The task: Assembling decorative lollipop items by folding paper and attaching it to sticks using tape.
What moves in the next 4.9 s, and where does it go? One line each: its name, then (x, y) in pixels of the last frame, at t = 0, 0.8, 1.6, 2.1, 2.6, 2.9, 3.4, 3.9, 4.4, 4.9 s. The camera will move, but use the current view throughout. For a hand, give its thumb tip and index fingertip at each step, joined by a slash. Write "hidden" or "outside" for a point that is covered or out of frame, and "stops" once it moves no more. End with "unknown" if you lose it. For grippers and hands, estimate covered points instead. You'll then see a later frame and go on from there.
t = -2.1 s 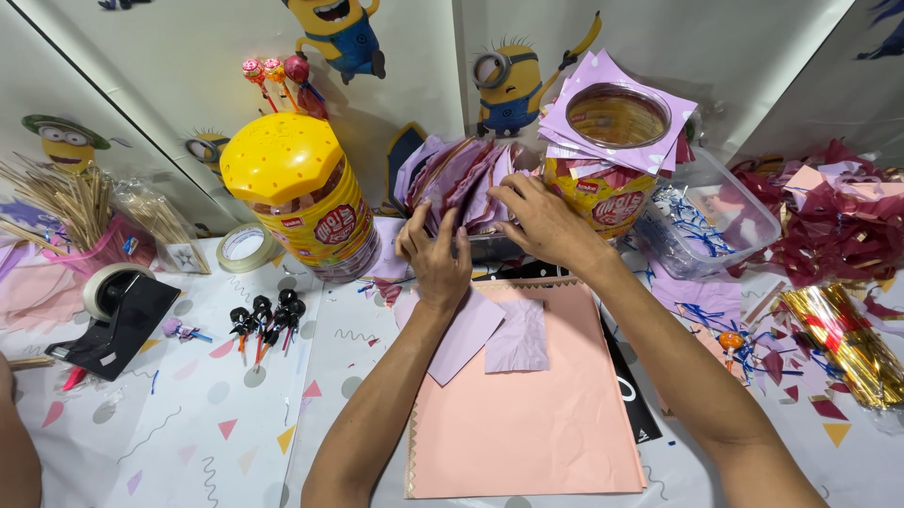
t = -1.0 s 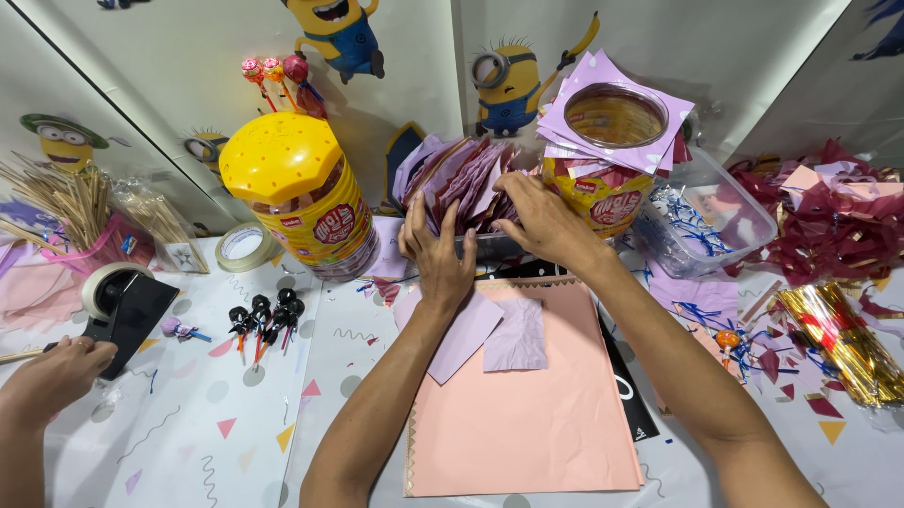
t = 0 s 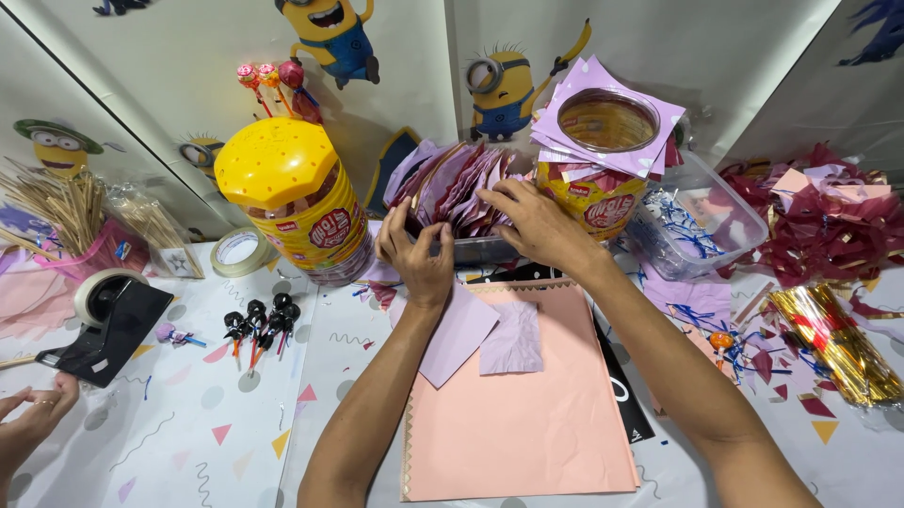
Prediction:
large smooth lilac paper sheet: hidden hidden hidden hidden hidden hidden (454, 183) (450, 179) (389, 224) (484, 260)
left hand: (444, 223)/(440, 230) (458, 230)/(455, 207) (449, 227)/(440, 204) (463, 213)/(458, 204) (481, 225)/(473, 205) (468, 214)/(462, 213) (441, 204)/(442, 200) (409, 192)/(405, 189) (404, 199)/(411, 168) (475, 210)/(479, 201)
right hand: (499, 228)/(478, 195) (498, 226)/(483, 195) (498, 227)/(491, 211) (500, 230)/(493, 211) (502, 231)/(495, 213) (503, 229)/(491, 204) (501, 231)/(487, 205) (500, 223)/(482, 209) (497, 221)/(473, 182) (505, 233)/(510, 223)

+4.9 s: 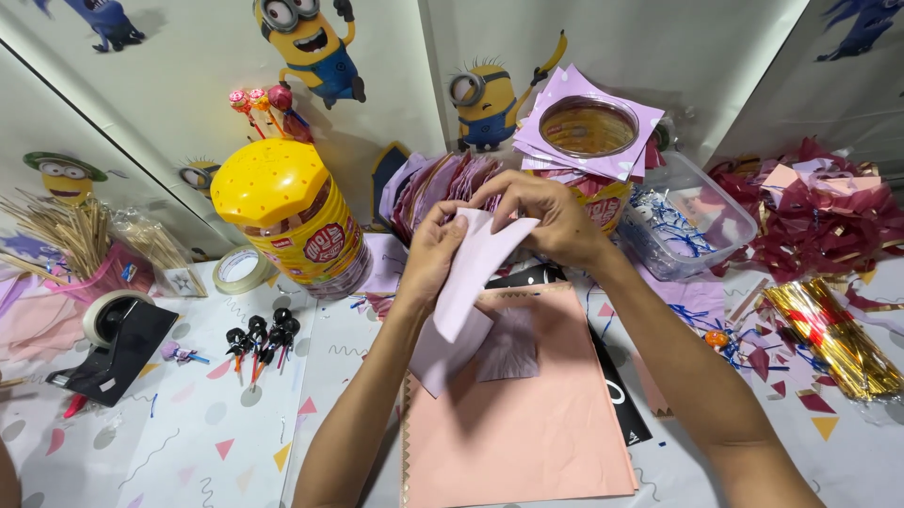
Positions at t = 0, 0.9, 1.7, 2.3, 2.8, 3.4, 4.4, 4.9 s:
large smooth lilac paper sheet: (473, 268) (527, 188) (517, 303) (506, 314) (501, 316) (493, 306) (460, 292) (444, 324)
left hand: (464, 220)/(468, 210) (473, 302)/(484, 286) (492, 308)/(474, 280) (495, 307)/(488, 291) (498, 311)/(479, 275) (472, 309)/(424, 271) (447, 296)/(406, 268) (451, 313)/(452, 284)
right hand: (489, 241)/(493, 231) (555, 185)/(557, 164) (538, 302)/(541, 283) (548, 316)/(537, 313) (532, 331)/(517, 336) (578, 294)/(567, 266) (562, 291)/(538, 300) (534, 322)/(528, 323)

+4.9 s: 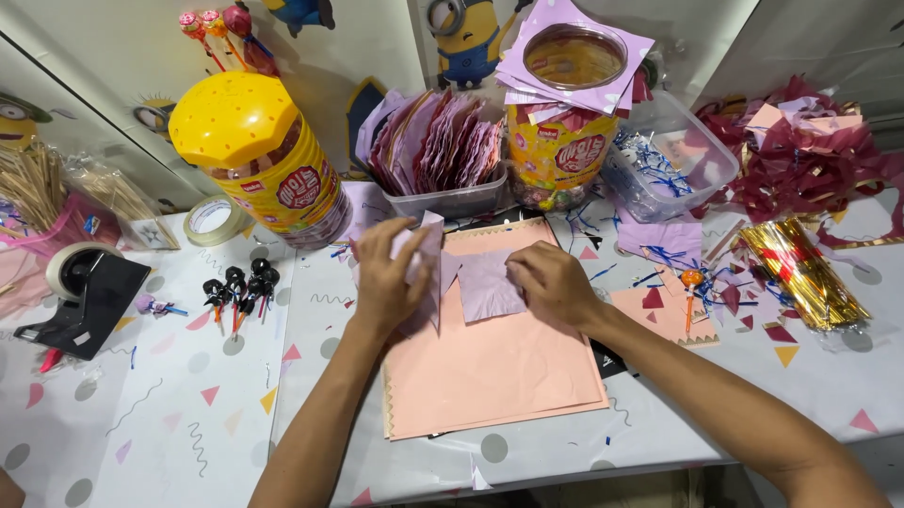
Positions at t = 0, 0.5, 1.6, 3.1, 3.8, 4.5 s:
large smooth lilac paper sheet: (422, 271) (387, 291) stops
small crinkled lilac paper square: (490, 285) (496, 265) (487, 258) (447, 237) (466, 239) (465, 241)
orange lollipop: (691, 282) (691, 282) (691, 282) (631, 222) hidden hidden
left hand: (429, 258)/(429, 229) (484, 265)/(484, 264) (490, 272)/(489, 231) (432, 239)/(430, 235) (454, 239)/(454, 232) (465, 242)/(454, 220)
right hand: (512, 266)/(507, 268) (528, 285)/(497, 257) (488, 296)/(487, 292) (615, 224)/(617, 208) (471, 241)/(462, 222) (477, 244)/(466, 243)

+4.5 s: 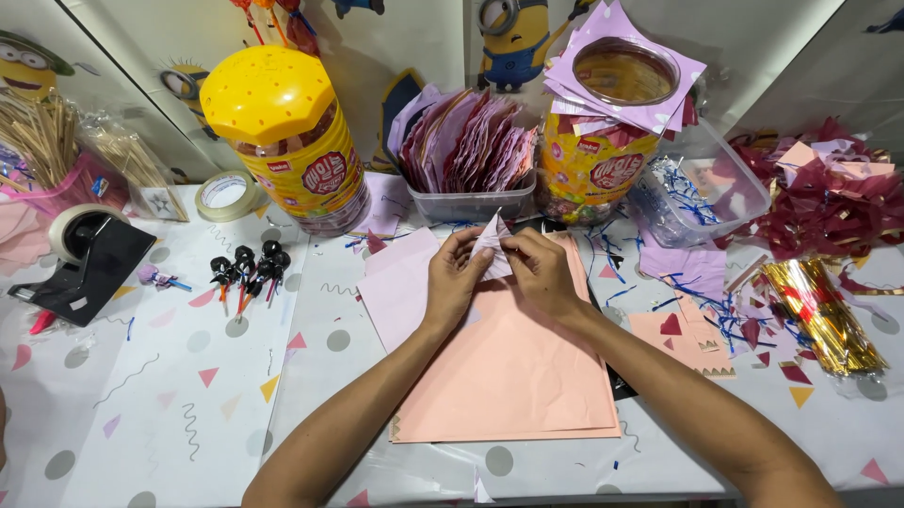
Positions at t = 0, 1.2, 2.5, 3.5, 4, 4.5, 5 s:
small crinkled lilac paper square: (493, 247) (489, 241) (484, 241) (506, 238) (500, 263) (503, 252) (495, 274)
orange lollipop: hidden (502, 241) (503, 244) hidden hidden hidden (496, 276)
left hand: (493, 248)/(483, 224) (477, 241)/(474, 226) (485, 243)/(471, 220) (485, 247)/(492, 232) (497, 265)/(503, 244) (523, 258)/(507, 272) (537, 269)/(519, 281)
right hand: (504, 251)/(495, 249) (507, 243)/(506, 245) (496, 247)/(500, 246) (508, 240)/(507, 244) (501, 256)/(498, 251) (490, 271)/(495, 274) (496, 278)/(494, 272)

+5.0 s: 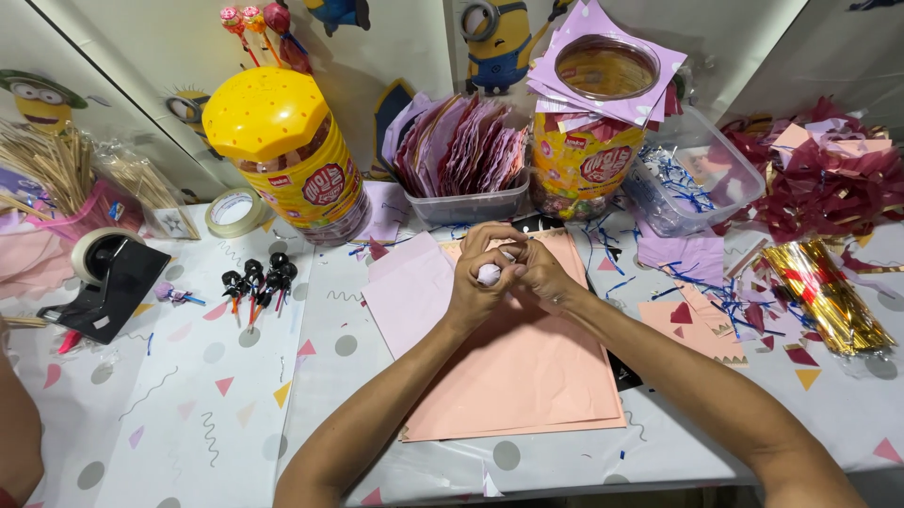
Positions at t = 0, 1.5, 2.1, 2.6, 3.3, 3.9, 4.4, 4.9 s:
small crinkled lilac paper square: (490, 272) (499, 248) (506, 247) (501, 246) (499, 245) (476, 229) (480, 234) (485, 239)
orange lollipop: (490, 274) hidden hidden hidden hidden (474, 230) (479, 234) (483, 240)
left hand: (530, 264)/(513, 277) (498, 254)/(497, 250) (500, 255)/(498, 248) (497, 253)/(494, 246) (497, 250)/(498, 246) (460, 232)/(465, 252) (469, 234)/(471, 245) (474, 237)/(478, 238)
right hand: (493, 276)/(491, 271) (501, 248)/(501, 238) (504, 233)/(501, 237) (502, 244)/(500, 242) (505, 228)/(523, 259) (699, 112)/(705, 154) (666, 201)/(671, 197) (666, 200)/(663, 199)

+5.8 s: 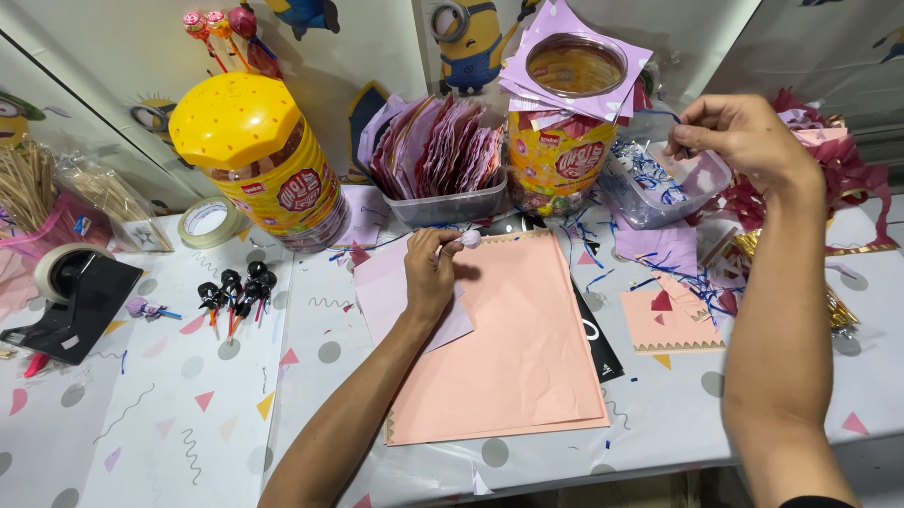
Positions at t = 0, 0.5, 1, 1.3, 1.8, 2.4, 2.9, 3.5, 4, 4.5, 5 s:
small crinkled lilac paper square: (470, 238) (477, 252) (464, 239) (464, 238) (473, 246) (489, 260) (462, 239) (486, 256) (502, 279) (461, 240) (465, 239)
orange lollipop: (469, 240) (475, 252) (464, 240) (464, 240) (472, 247) (487, 260) (462, 241) (485, 256) (500, 279) (461, 241) (465, 241)
blue and silver twist tie: (664, 116) (501, 236) (486, 248) (485, 255) (489, 274) (555, 197) (486, 271) (486, 275) (500, 254) (499, 262) (506, 270)
left hand: (454, 243)/(460, 240) (466, 245)/(474, 247) (461, 238)/(470, 242) (459, 236)/(465, 239) (470, 241)/(477, 243) (487, 257)/(492, 262) (465, 238)/(470, 247) (487, 254)/(493, 257) (499, 278)/(504, 281) (462, 240)/(470, 248) (452, 235)/(465, 255)
right hand: (672, 135)/(671, 134) (506, 228)/(507, 237) (487, 252)/(486, 260) (485, 255)/(486, 262) (487, 236)/(481, 232) (568, 154)/(565, 159) (489, 232)/(486, 230) (495, 225)/(493, 224) (510, 209)/(508, 213) (510, 213)/(507, 215) (502, 222)/(502, 224)

